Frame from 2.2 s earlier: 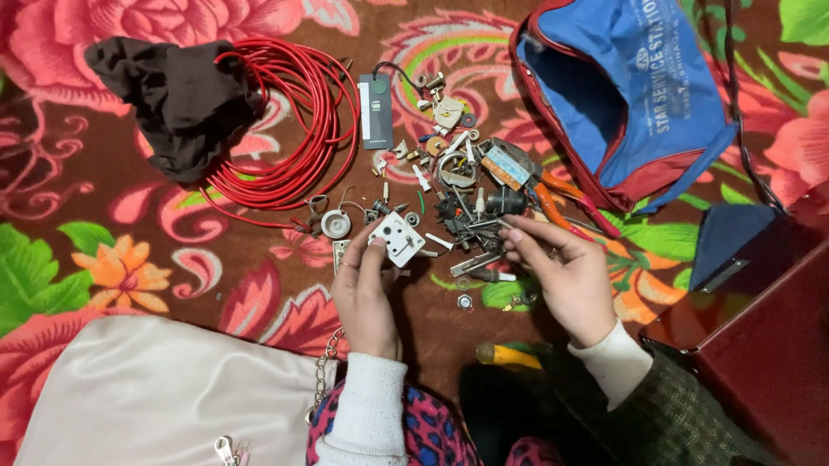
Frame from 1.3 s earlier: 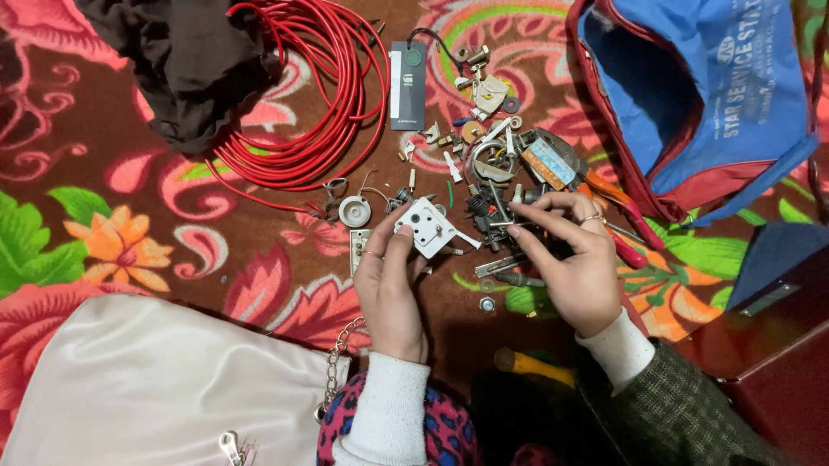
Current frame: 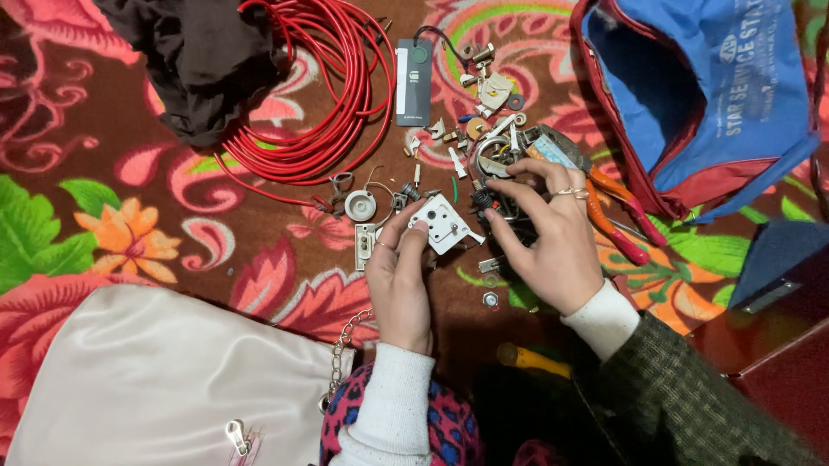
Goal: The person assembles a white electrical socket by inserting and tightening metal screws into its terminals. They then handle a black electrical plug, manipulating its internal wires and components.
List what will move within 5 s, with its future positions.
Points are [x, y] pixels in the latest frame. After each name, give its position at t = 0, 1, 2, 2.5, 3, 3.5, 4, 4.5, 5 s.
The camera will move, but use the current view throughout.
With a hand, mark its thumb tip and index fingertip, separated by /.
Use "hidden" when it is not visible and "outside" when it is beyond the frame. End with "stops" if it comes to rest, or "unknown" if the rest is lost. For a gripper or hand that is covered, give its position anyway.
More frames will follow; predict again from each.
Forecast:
white electrical socket: [439, 224] [447, 213] [475, 224] [478, 223] [480, 225] [468, 215] [474, 218] [469, 220] [466, 222]
black coil spring: [483, 199] [510, 226] [508, 217] [511, 215] [514, 215] [497, 233] [496, 228] [482, 240] [483, 240]
left hand: [421, 224]/[423, 200] [441, 226]/[427, 197] [479, 239]/[461, 205] [481, 238]/[462, 205] [481, 236]/[463, 206] [462, 225]/[447, 203] [479, 233]/[462, 206] [466, 229]/[453, 209] [452, 228]/[443, 211]
right hand: [491, 210]/[490, 183] [514, 244]/[520, 197] [510, 229]/[517, 209] [514, 223]/[514, 209] [517, 222]/[519, 206] [503, 242]/[502, 229] [497, 233]/[501, 218] [499, 239]/[480, 242] [482, 253]/[500, 218]

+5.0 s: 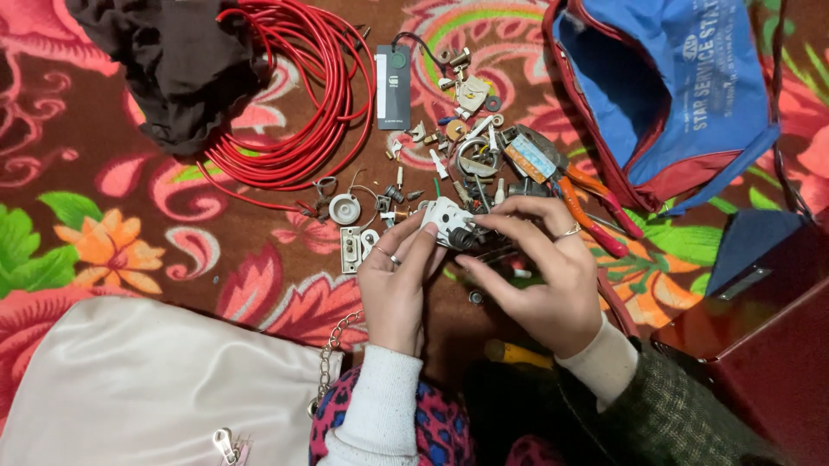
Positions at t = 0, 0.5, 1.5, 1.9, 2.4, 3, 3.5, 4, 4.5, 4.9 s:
black coil spring: [465, 238] [468, 241] [462, 245] [461, 246] [481, 243] [493, 231] stops
right hand: [464, 250]/[479, 215] [467, 249]/[468, 234] [465, 255]/[463, 239] [462, 256]/[469, 239] [476, 257]/[489, 231] [491, 236]/[496, 219] [494, 234]/[503, 218] [494, 235]/[507, 222] stops

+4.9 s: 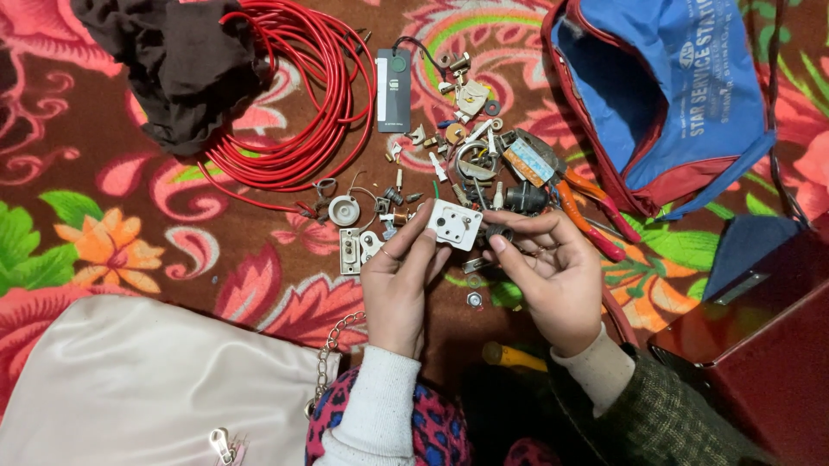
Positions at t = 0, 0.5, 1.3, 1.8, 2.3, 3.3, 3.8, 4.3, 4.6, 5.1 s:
black coil spring: [496, 236] [496, 235] [473, 244] [462, 247] [482, 241] [474, 245] [458, 247] [464, 255] [469, 247] [468, 244]
left hand: [440, 235]/[430, 205] [440, 236]/[431, 209] [443, 238]/[430, 207] [447, 237]/[435, 207] [463, 242]/[453, 214] [447, 243]/[437, 213] [433, 241]/[421, 215] [443, 244]/[433, 215] [455, 247]/[446, 218] [444, 246]/[436, 219]
right hand: [493, 240]/[505, 228] [493, 241]/[503, 230] [472, 256]/[478, 233] [468, 259]/[477, 245] [489, 229]/[476, 271] [478, 253]/[476, 235] [465, 256]/[473, 248] [467, 266]/[472, 254] [473, 254]/[480, 264] [463, 261]/[487, 263]

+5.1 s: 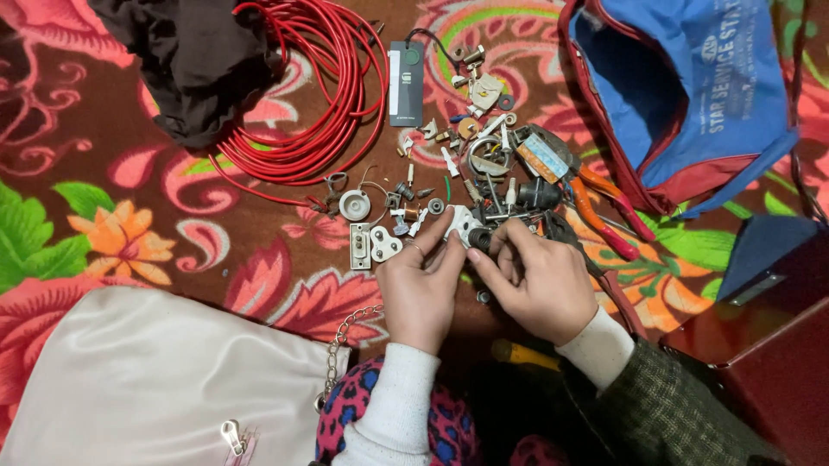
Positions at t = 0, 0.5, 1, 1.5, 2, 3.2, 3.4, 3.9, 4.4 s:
white electrical socket: [462, 227] [467, 228] [468, 224] [466, 232] [457, 230] [468, 228] [461, 225] [485, 236] [477, 225]
black coil spring: [481, 238] [487, 243] [476, 239] [485, 244] [480, 241] [502, 233] [496, 236] [541, 221] [518, 228]
left hand: [456, 240]/[448, 213] [455, 236]/[447, 208] [461, 236]/[453, 209] [461, 241]/[450, 211] [451, 238]/[440, 212] [454, 229]/[446, 204] [476, 243]/[441, 209] [498, 256]/[475, 210] [485, 240]/[460, 197]
right hand: [475, 255]/[499, 258] [497, 260]/[497, 231] [478, 250]/[491, 252] [489, 260]/[477, 239] [477, 250]/[477, 237] [500, 243]/[508, 225] [491, 244]/[500, 224] [538, 232]/[547, 209] [519, 238]/[524, 218]

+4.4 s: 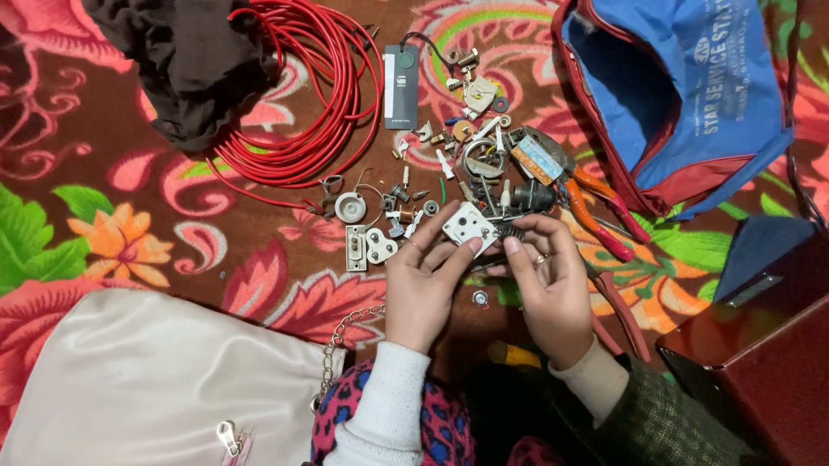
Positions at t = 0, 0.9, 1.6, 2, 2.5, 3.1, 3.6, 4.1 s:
white electrical socket: [470, 229] [479, 243] [476, 245] [472, 241] [483, 253] stops
black coil spring: [512, 232] [513, 236] [530, 229] [505, 239] [508, 247] [502, 241] [509, 256] [505, 259]
left hand: [478, 244]/[454, 201] [485, 256]/[476, 210] [485, 260]/[465, 209] [477, 261]/[456, 213] [496, 284]/[481, 222] [489, 278]/[475, 225] [494, 283]/[494, 229] [482, 279]/[493, 225]
right hand: [513, 242]/[517, 222] [512, 249]/[517, 231] [529, 236]/[533, 215] [502, 251]/[505, 230] [504, 255]/[500, 234] [511, 256]/[503, 233] [513, 265]/[508, 245] [501, 264]/[494, 222]

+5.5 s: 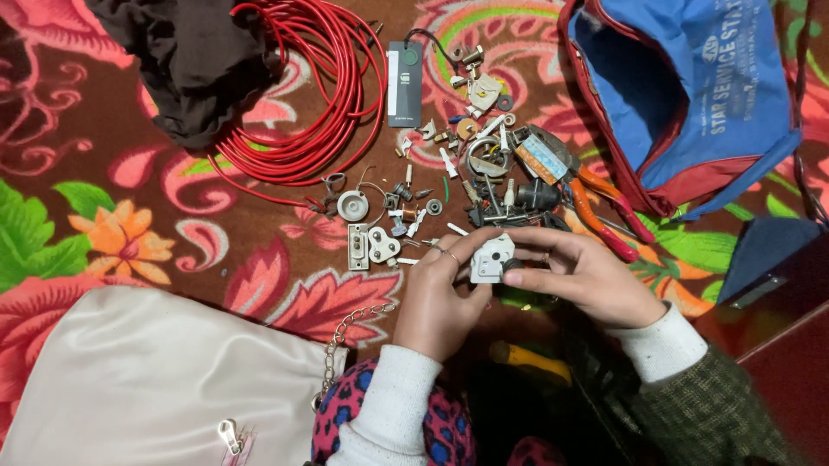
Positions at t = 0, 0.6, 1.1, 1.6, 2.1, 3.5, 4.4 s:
white electrical socket: [491, 259] [489, 258] [484, 250] [487, 244] [481, 240] [465, 233] [471, 240]
black coil spring: [513, 268] [508, 263] [505, 252] [500, 236] stops
left hand: [482, 284]/[497, 231] [483, 286]/[491, 232] [490, 275]/[488, 220] [507, 269]/[482, 210] [498, 267]/[478, 209] [480, 247]/[462, 211] [487, 254]/[469, 217]
right hand: [497, 280]/[488, 233] [501, 264]/[492, 230] [517, 241]/[496, 215] [515, 235]/[470, 242] [505, 233]/[476, 255] [503, 260]/[515, 222] [496, 262]/[496, 220]

